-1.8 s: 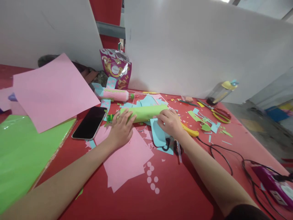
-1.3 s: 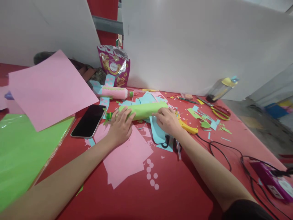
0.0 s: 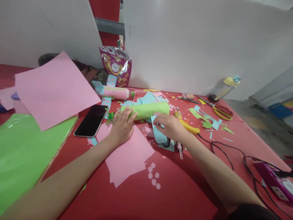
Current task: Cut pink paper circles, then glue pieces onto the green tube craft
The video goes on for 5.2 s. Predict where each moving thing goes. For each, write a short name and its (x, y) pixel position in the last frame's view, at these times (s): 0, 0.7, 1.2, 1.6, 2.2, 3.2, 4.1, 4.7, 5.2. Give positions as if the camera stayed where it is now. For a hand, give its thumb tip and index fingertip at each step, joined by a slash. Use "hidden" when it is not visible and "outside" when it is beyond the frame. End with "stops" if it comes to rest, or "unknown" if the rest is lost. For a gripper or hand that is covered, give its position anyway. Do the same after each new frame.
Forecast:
yellow hot glue gun: (184, 124) (184, 124) (184, 124) (184, 124) (184, 124) (179, 119) (168, 125) stops
small pink paper circle: (154, 123) (153, 117) (153, 117) (153, 116) (153, 116) (156, 114) stops
right hand: (155, 124)/(153, 127) (155, 118)/(152, 119) (154, 116)/(152, 119) (155, 114)/(153, 116) (157, 118)/(152, 117) (188, 124)/(184, 117) (169, 130)/(172, 132) (168, 130)/(170, 133) unknown

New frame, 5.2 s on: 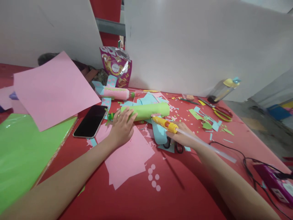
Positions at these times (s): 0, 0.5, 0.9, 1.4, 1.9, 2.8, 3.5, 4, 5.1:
yellow hot glue gun: (168, 126) (168, 127) (177, 127) (179, 131) stops
small pink paper circle: (153, 166) (153, 166) (153, 166) (153, 166) (153, 166) hidden (151, 166) (149, 164) (155, 119)

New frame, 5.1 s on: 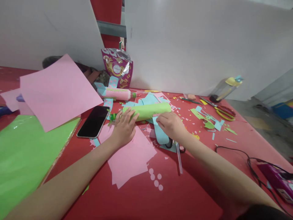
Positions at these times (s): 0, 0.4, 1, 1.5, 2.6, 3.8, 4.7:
right hand: (157, 119)/(158, 124) (155, 118)/(155, 122) (154, 119)/(153, 121) (154, 118)/(153, 120) (157, 121)/(153, 120) (157, 118)/(151, 115) (157, 118)/(151, 116)

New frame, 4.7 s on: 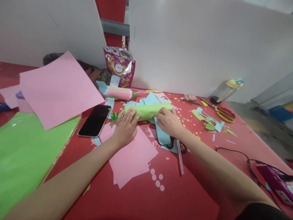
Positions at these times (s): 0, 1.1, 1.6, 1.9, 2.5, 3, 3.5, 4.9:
green tube craft with blue wings: (145, 112) (145, 113) (146, 116) (147, 116) (160, 120) (173, 129) (168, 108) (153, 112)
yellow hot glue gun: (196, 137) (196, 137) (182, 130) (185, 130) (213, 138) stops
left hand: (135, 125)/(140, 115) (135, 124)/(141, 115) (138, 124)/(142, 115) (136, 123)/(137, 110) (134, 116)/(142, 106) (141, 119)/(148, 106) (125, 102)/(124, 83) (136, 117)/(133, 121)
right hand: (158, 118)/(153, 116) (171, 113)/(165, 110) (189, 136)/(184, 129) (194, 135)/(190, 128) (206, 108)/(206, 102) (151, 114)/(143, 96) (170, 86)/(165, 91) unknown

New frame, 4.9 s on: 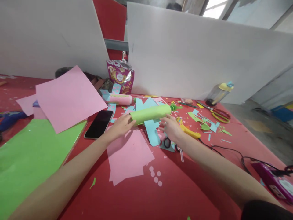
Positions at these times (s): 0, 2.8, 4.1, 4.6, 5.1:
yellow hot glue gun: (185, 128) (187, 97) (175, 113) (167, 119) (165, 119)
left hand: (135, 120)/(132, 123) (133, 121)/(131, 114) (138, 125)/(140, 115) (138, 125)/(140, 114) (138, 124)/(139, 113)

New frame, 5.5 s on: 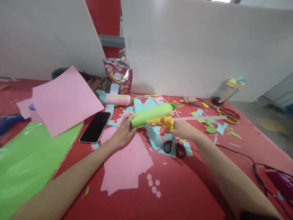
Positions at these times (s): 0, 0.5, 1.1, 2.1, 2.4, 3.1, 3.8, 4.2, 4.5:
yellow hot glue gun: (165, 122) (166, 121) (168, 119) (172, 117) (172, 119) (180, 133) (183, 136) stops
right hand: (163, 130)/(167, 133) (164, 130)/(167, 132) (167, 127)/(167, 127) (171, 125)/(174, 126) (171, 127)/(173, 127) (186, 138)/(187, 132) (151, 176)/(148, 181) (152, 174)/(150, 180) (153, 174)/(151, 183)

